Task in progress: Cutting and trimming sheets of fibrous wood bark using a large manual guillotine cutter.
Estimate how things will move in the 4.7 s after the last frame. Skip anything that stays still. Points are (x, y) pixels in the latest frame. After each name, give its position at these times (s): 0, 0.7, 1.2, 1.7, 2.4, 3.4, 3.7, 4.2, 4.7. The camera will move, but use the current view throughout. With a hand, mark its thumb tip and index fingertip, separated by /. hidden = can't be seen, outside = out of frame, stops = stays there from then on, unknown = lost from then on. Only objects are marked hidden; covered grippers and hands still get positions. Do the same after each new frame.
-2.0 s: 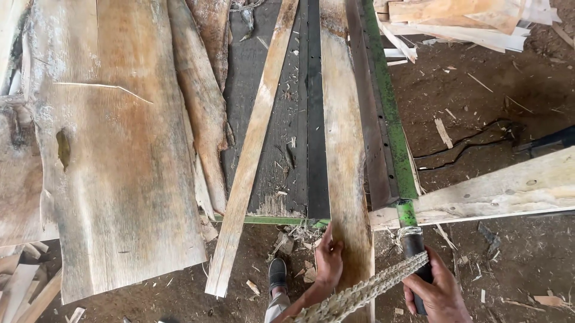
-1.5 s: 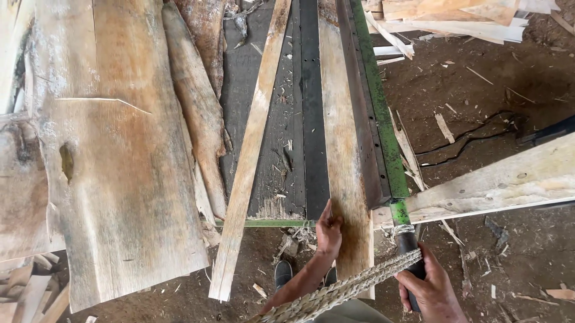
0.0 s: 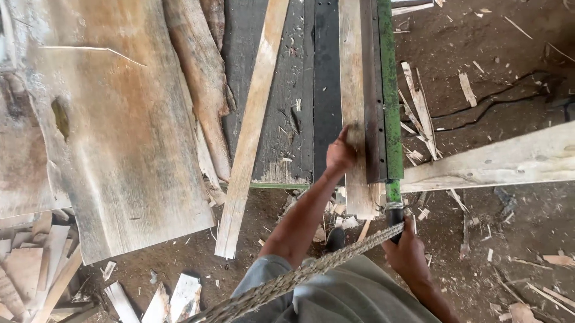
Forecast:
green guillotine blade lever: (388, 99) (382, 109) (390, 113) (384, 116) (389, 118) (405, 106) stops
long pale veneer plank: (353, 94) (346, 96) (343, 97) (340, 97) (336, 102) (333, 103) (323, 109) (281, 87) (263, 83)
irregular bark-edged offcut: hidden hidden hidden hidden hidden (352, 138) (350, 117) (417, 107) (509, 69)
left hand: (352, 148)/(345, 123) (358, 146)/(342, 124) (349, 151)/(338, 123) (344, 146)/(331, 122) (339, 149)/(331, 141) (346, 199)/(342, 199) (342, 199)/(338, 201) (298, 177)/(300, 181) (270, 160)/(269, 158)
right hand: (384, 235)/(401, 218) (381, 241)/(395, 216) (390, 240)/(401, 227) (378, 233)/(392, 214) (382, 238)/(398, 220) (357, 192)/(350, 191) (368, 189)/(375, 194) (419, 174)/(413, 166) (480, 166)/(499, 145)

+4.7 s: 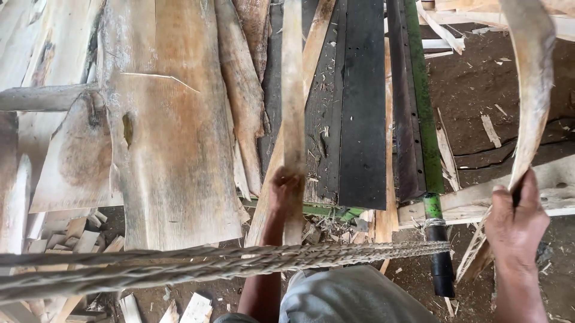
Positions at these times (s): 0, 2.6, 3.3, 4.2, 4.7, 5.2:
green guillotine blade lever: (420, 112) (399, 144) (440, 95) stops
long pale veneer plank: (293, 108) (215, 104) stops
narrow veneer strip with white patch: (280, 144) (280, 144) (280, 144) (303, 98) (303, 103) (327, 102)
irregular bark-edged offcut: (535, 99) (284, 84) stops
tan veneer strip: (389, 170) (380, 139) (467, 103) (249, 79) stops
reddish tan veneer strip: hidden hidden (486, 85) (256, 115) stops
left hand: (297, 175)/(296, 173) (338, 261)/(345, 263) (385, 222)/(387, 218) (314, 179)/(302, 169) (293, 193)/(298, 183) (308, 191)/(312, 187)
right hand: (506, 185)/(524, 166) (384, 227)/(381, 224) (472, 222)/(473, 214) (362, 147)/(353, 128) (479, 218)/(461, 216) (348, 244)/(344, 236)

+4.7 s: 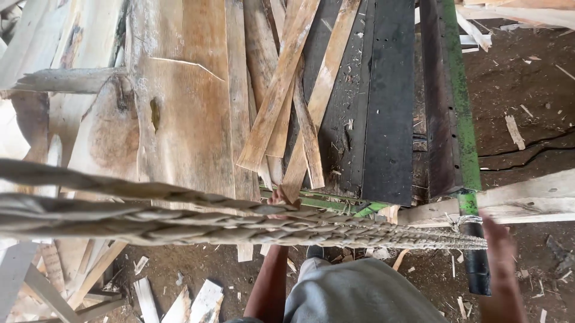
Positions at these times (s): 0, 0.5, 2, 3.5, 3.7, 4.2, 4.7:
green guillotine blade lever: (458, 99) (458, 99) (463, 132) (441, 133) (446, 98) hidden hidden
narrow veneer strip with white patch: (317, 103) (343, 104) (237, 133) (207, 135) (195, 126) (216, 163) outside
left hand: (312, 190)/(316, 181) (328, 190)/(331, 186) (310, 158)/(305, 155) (325, 142)/(317, 140) (324, 152)/(319, 150) (302, 200)/(300, 195) (82, 304)/(95, 286)
right hand: (491, 221)/(473, 219) (363, 241)/(358, 233) (450, 252)/(454, 229) (425, 241)/(437, 228) (447, 233)/(443, 221) (377, 212)/(379, 206) (176, 296)/(170, 273)

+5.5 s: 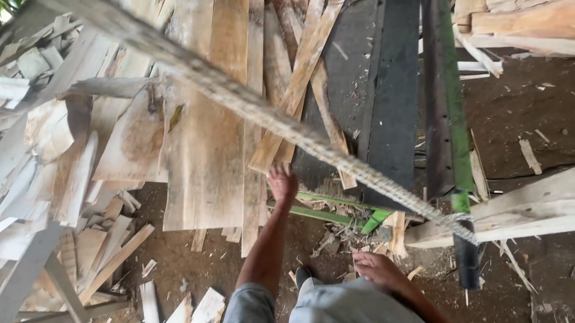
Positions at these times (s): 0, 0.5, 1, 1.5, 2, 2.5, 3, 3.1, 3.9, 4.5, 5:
tan veneer strip: (298, 83) (317, 68) (340, 92) (356, 103) (309, 93) (128, 175) outside outside stops
reddish tan veneer strip: (292, 121) (292, 121) (292, 121) (292, 121) (292, 121) (292, 121) (292, 121) (292, 121) (292, 121) (317, 50) (342, 96)
left hand: (294, 172)/(280, 160) (281, 162)/(268, 151) (323, 186)/(325, 178) (351, 194)/(358, 199) (341, 191)/(342, 181) (206, 227)/(195, 217) (115, 271)/(129, 266) (183, 267)/(193, 263) (307, 222)/(308, 212) (293, 220)/(296, 215) (315, 201)/(313, 193)
right hand: (356, 265)/(354, 256) (369, 264)/(368, 257) (375, 232)/(366, 228) (365, 227)/(361, 215) (357, 220)/(354, 207) (259, 230)/(248, 218) (136, 276)/(126, 257) (193, 251)/(185, 234) (308, 170)/(320, 151) (302, 155)/(319, 135) (356, 181)/(358, 173)

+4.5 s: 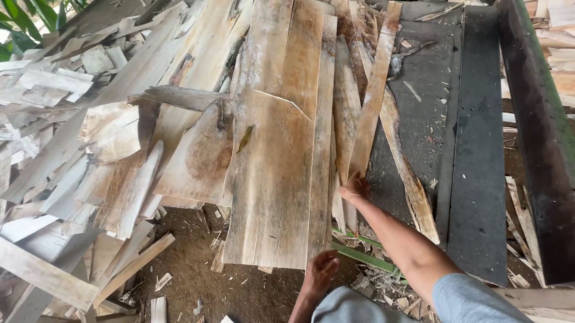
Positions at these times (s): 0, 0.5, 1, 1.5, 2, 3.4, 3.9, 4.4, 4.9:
irregular bark-edged offcut: (390, 121) (390, 121) (390, 121) (390, 121) (390, 121) (390, 121) (390, 121) (390, 121) (388, 134)
reddish tan veneer strip: (375, 90) (402, 141) (427, 180) (508, 192) (509, 197) (189, 243) outside (29, 295) (29, 295)
left hand: (337, 260)/(337, 253) (361, 242)/(355, 232) (414, 256)/(412, 242) (452, 289)/(451, 281) (449, 312)/(438, 299) (227, 272)/(208, 257) (107, 313)/outside (258, 278)/(247, 261) (361, 296)/(357, 282)
right hand: (341, 188)/(361, 171) (400, 225)/(403, 216) (418, 283)/(416, 270) (447, 314)/(455, 302) outside/(450, 316) (341, 299)/(334, 280) outside/(145, 305) (379, 259)/(388, 241) (410, 237)/(423, 215)

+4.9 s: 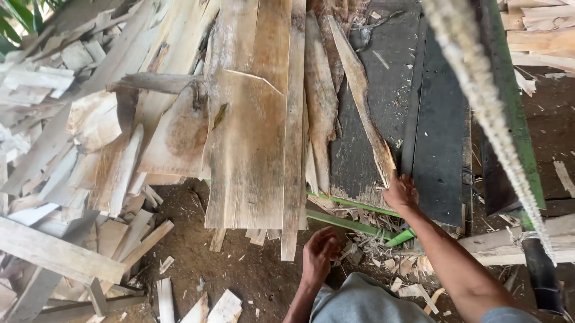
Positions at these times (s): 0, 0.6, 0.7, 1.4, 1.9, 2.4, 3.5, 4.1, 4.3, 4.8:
green guillotine blade lever: (510, 117) (510, 117) (510, 117) (510, 117) (510, 117) (531, 154) (501, 163) (516, 139) (523, 140) (528, 145)
irregular bark-edged offcut: (361, 94) (372, 140) (378, 147) (429, 153) (394, 144) (333, 182) (358, 163) (361, 126) (394, 125) (378, 163)
left hand: (335, 237)/(333, 227) (371, 168)/(374, 165) (380, 165)/(381, 155) (423, 174)/(425, 162) (397, 153)/(397, 152) (315, 193)/(316, 188) (343, 149)/(340, 147) (364, 124)/(367, 120) (398, 121)/(395, 117) (337, 139)/(339, 143)
right hand: (387, 190)/(398, 168) (408, 283)/(425, 262) (410, 298)/(419, 278) (399, 305)/(401, 298) (412, 293)/(414, 281) (520, 297)/(508, 284) (496, 291)/(503, 277) (507, 280)/(519, 270) (514, 282)/(525, 267) (510, 272)/(519, 265)

